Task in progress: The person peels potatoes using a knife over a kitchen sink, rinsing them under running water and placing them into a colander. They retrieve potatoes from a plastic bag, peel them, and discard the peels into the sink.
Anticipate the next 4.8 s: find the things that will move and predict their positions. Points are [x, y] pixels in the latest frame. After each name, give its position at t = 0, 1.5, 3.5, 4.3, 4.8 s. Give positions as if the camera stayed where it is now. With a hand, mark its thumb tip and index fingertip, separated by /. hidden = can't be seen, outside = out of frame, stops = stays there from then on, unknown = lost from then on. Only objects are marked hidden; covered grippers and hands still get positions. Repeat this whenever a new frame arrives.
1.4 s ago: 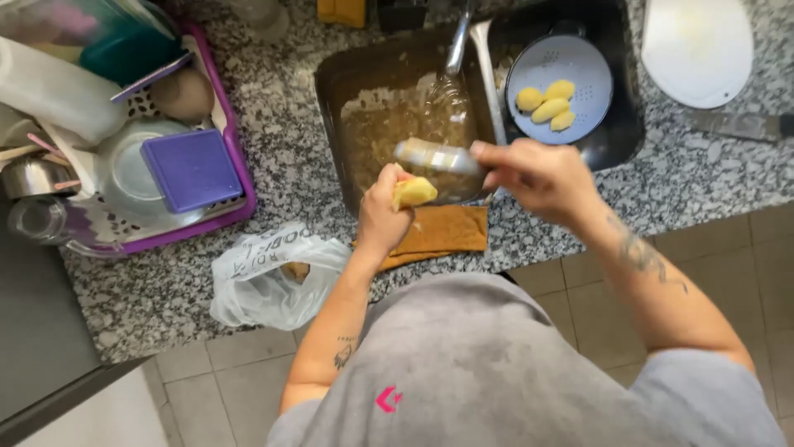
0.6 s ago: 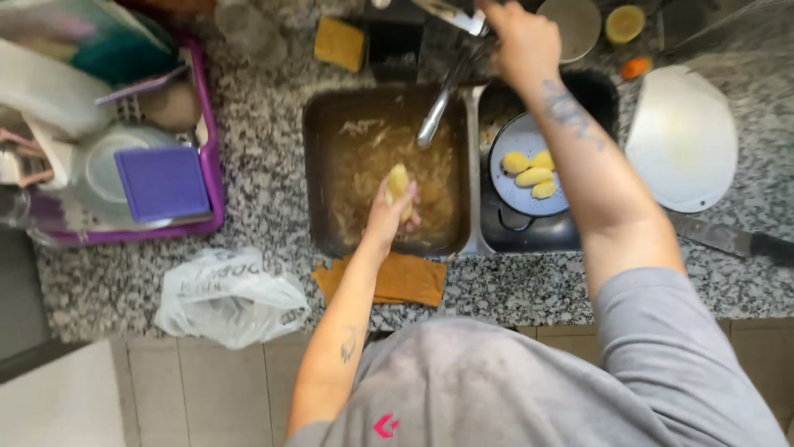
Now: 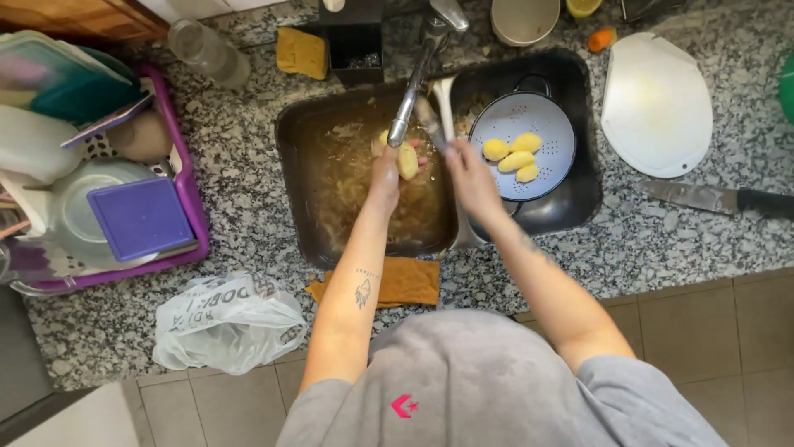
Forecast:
black-handled peeling knife: [435, 132] [450, 132] hidden [334, 265] [351, 234]
long curved peeled potato: [404, 158] [426, 159] [493, 169] stops
white printed plastic bag: [228, 323] [228, 323] [228, 323] [227, 320] [253, 315]
left hand: [393, 137]/[406, 138] [403, 148]/[393, 158] [302, 270]/[304, 252] [260, 331]/[207, 321] [282, 331]/[250, 332]
right hand: [445, 151]/[447, 143] [429, 165]/[446, 159] [473, 88]/[455, 74] [349, 282]/[359, 275] [351, 265]/[367, 266]

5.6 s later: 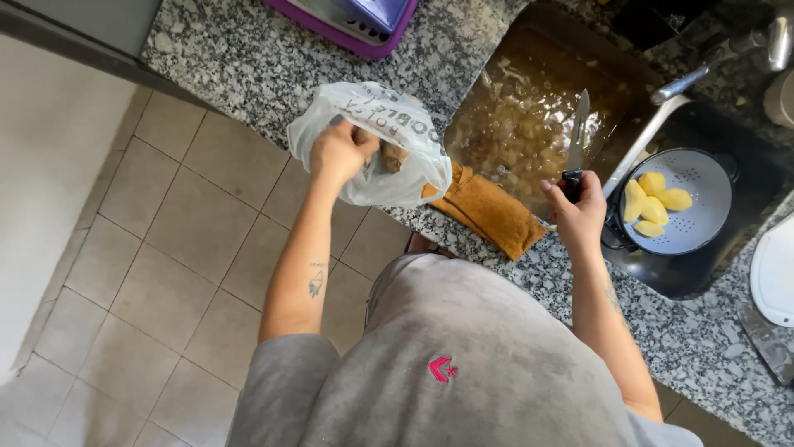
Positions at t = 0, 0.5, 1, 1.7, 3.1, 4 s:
black-handled peeling knife: [577, 149] [575, 153] [576, 153] [593, 190] [679, 254] [625, 175]
tapered brown potato: [363, 137] [378, 142] [400, 152] [587, 154] hidden [554, 121]
left hand: [371, 149]/[356, 140] [401, 155]/[388, 152] [389, 155]/[398, 136] [574, 196]/[577, 147] [547, 120]/[540, 114] [568, 149]/[550, 119]
right hand: [545, 182]/[563, 186] [551, 185]/[565, 182] [566, 185]/[566, 181] [610, 224]/[625, 198] [675, 270]/[677, 267] [627, 204]/[642, 187]

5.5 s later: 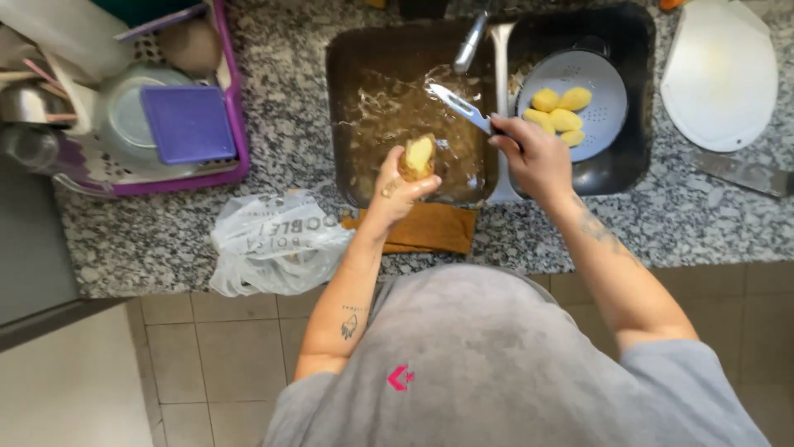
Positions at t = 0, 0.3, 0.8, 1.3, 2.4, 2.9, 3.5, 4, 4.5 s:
black-handled peeling knife: [473, 114] [472, 112] [434, 169] [450, 132] [463, 121] [460, 126] [440, 151] [433, 160] [423, 164]
left hand: [442, 184]/[418, 155] [450, 182]/[418, 148] [442, 183]/[424, 151] [429, 191]/[415, 161] [428, 190]/[413, 162] [428, 195]/[415, 165] [431, 182]/[420, 159] [426, 192]/[417, 174] [438, 189]/[418, 175]
right hand: [493, 139]/[492, 121] [499, 139]/[493, 122] [461, 184]/[457, 170] [487, 150]/[478, 141] [489, 142]/[483, 126] [485, 147]/[480, 131] [468, 172]/[464, 153] [466, 176]/[462, 168] [459, 181]/[449, 163]

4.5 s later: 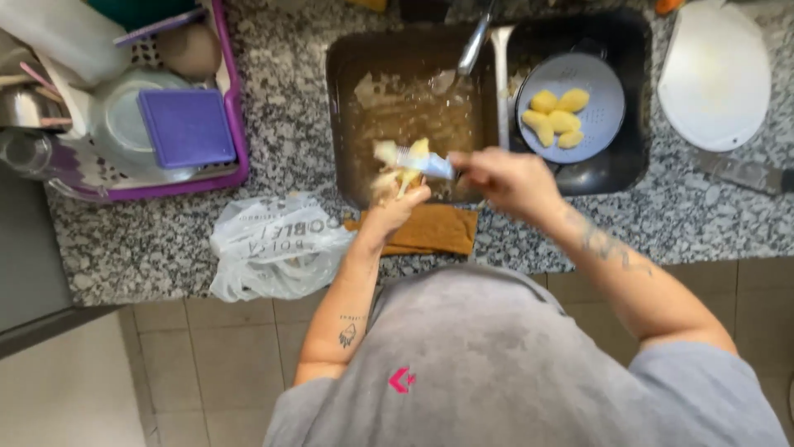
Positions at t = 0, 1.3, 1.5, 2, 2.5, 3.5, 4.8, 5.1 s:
black-handled peeling knife: [431, 164] [466, 121] [452, 134] [440, 147] [431, 160] [442, 136] [444, 151] [442, 153]
left hand: [444, 190]/[422, 176] [435, 204]/[433, 182] [430, 202]/[428, 183] [428, 205]/[428, 191] [449, 200]/[427, 152] [424, 198]/[413, 177] [428, 199]/[418, 173] [432, 181]/[415, 159]
right hand: [466, 182]/[457, 163] [489, 143]/[485, 126] [480, 156]/[473, 138] [478, 166]/[478, 165] [463, 178]/[456, 160] [476, 156]/[471, 144] [471, 168]/[470, 154] [470, 170]/[464, 150]

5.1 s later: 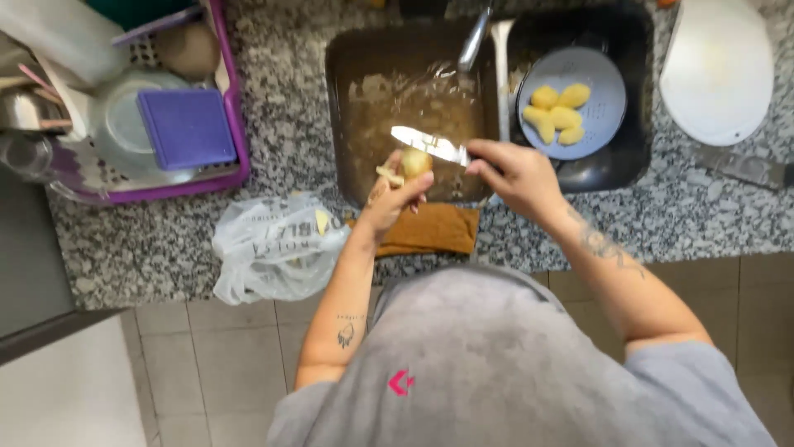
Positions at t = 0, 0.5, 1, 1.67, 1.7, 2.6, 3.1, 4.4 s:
black-handled peeling knife: [443, 149] [453, 138] [456, 150] [432, 171] [428, 169] [450, 128] [452, 125] [452, 150]
left hand: [433, 177]/[415, 156] [441, 182]/[426, 155] [425, 192]/[415, 174] [428, 182]/[420, 177] [427, 181]/[419, 178] [427, 192]/[417, 178] [424, 199]/[422, 185] [448, 199]/[431, 134]
right hand: [471, 166]/[464, 146] [472, 160]/[471, 139] [473, 166]/[475, 144] [454, 181]/[452, 162] [452, 181]/[451, 161] [475, 151]/[477, 132] [474, 147]/[474, 128] [475, 178]/[475, 146]

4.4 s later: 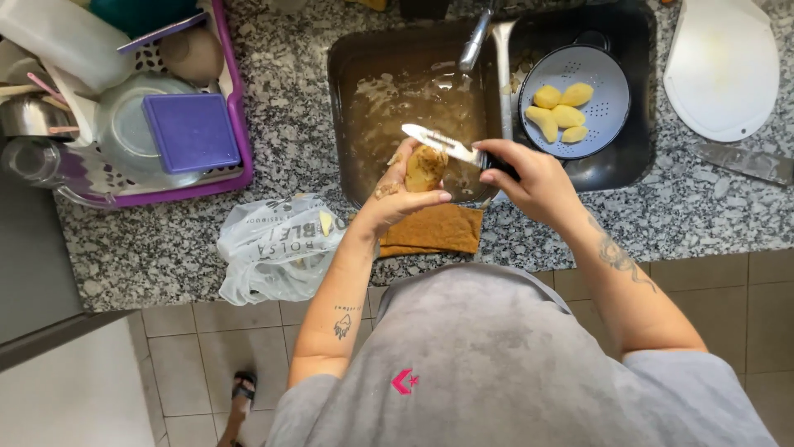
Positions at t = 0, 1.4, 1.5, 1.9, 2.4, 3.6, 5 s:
black-handled peeling knife: [455, 149] [452, 139] [444, 149] [487, 100] [424, 195] [423, 164] [446, 131]
tapered brown potato: [424, 168] [414, 165] [419, 163] [415, 166] [409, 167] [399, 151] [413, 170]
left hand: [452, 198]/[434, 132] [440, 192]/[423, 150] [441, 194]/[426, 150] [445, 195]/[422, 141] [382, 156]/[413, 157] [365, 144]/[407, 158] [389, 149]/[417, 171]
right hand: [478, 177]/[478, 144] [486, 159]/[480, 147] [474, 169]/[465, 154] [507, 130]/[508, 106] [455, 214]/[447, 192] [460, 185]/[452, 163] [477, 155]/[468, 137]

